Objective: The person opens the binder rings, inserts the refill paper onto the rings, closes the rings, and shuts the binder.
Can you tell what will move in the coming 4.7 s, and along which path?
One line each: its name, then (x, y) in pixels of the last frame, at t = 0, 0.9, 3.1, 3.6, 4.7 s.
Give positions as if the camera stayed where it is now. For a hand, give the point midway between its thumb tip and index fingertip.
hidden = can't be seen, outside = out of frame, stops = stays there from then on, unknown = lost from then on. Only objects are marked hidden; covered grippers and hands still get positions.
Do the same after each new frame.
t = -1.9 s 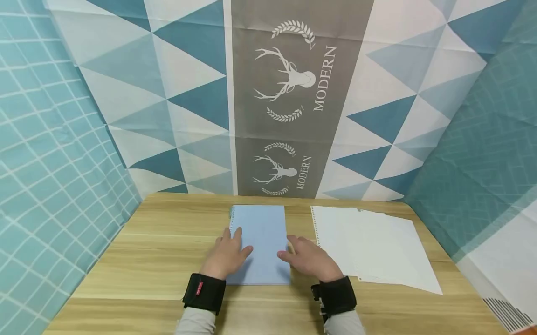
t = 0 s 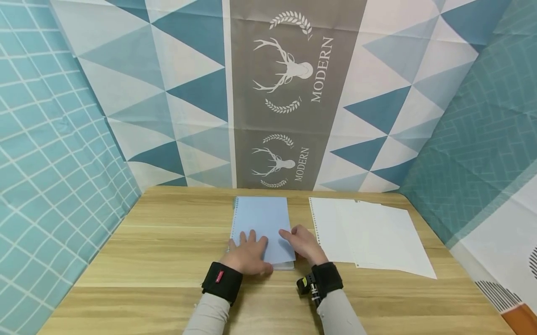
light blue ring binder notebook: (261, 230) (260, 229) (266, 225) (274, 228) (252, 231)
left hand: (264, 256) (277, 251) (290, 237) (271, 219) (200, 216)
right hand: (281, 236) (280, 237) (269, 258) (271, 251) (274, 253)

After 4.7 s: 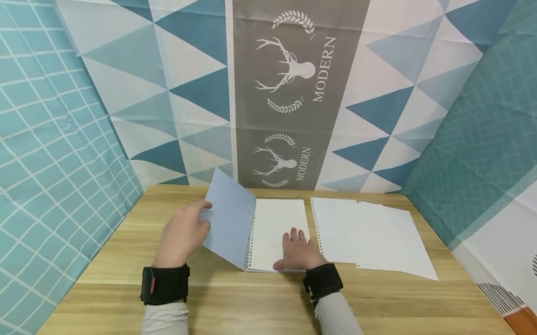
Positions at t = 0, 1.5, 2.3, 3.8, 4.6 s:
light blue ring binder notebook: (253, 231) (257, 232) (269, 232) stops
left hand: (201, 215) (241, 248) (258, 251) (266, 266) (266, 265)
right hand: (275, 252) (280, 251) (294, 250) (265, 268) (268, 267)

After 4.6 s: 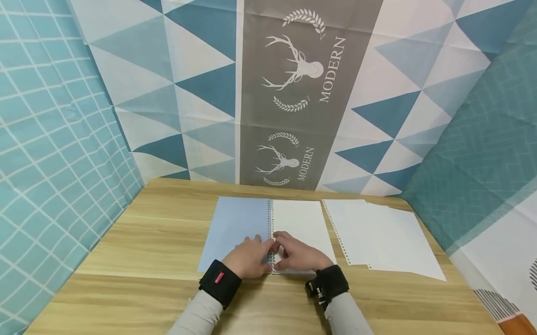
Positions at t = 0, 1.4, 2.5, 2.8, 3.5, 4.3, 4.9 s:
left hand: (267, 262) (264, 260) (263, 254) (262, 252) (262, 251) (265, 260) (265, 260)

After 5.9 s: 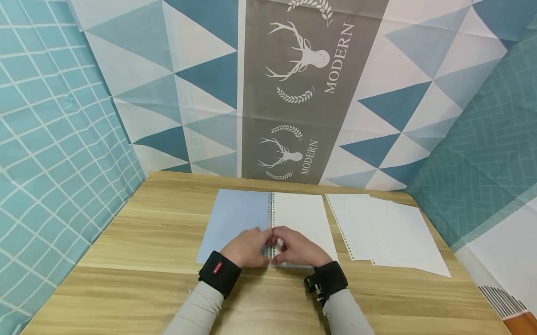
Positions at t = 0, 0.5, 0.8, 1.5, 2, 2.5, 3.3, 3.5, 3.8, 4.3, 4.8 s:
left hand: (264, 256) (260, 256) (262, 255) (263, 255) (263, 255) (268, 241) (269, 208) (264, 207) (265, 209) (264, 206) (263, 204)
right hand: (267, 257) (268, 258) (269, 258) (268, 258) (268, 260) (268, 241) (270, 208) stops

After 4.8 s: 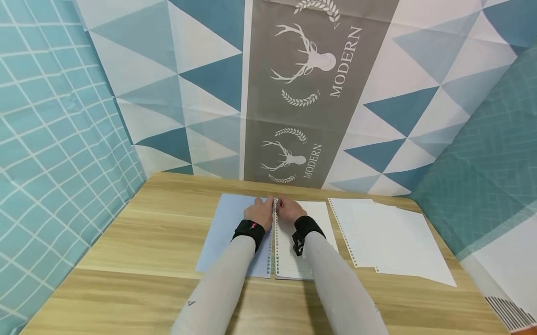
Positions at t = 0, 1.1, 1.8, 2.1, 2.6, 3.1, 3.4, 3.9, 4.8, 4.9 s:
right hand: (273, 209) (272, 210) (271, 210) (271, 208) (271, 206) (274, 207) (276, 204) (274, 200) stops

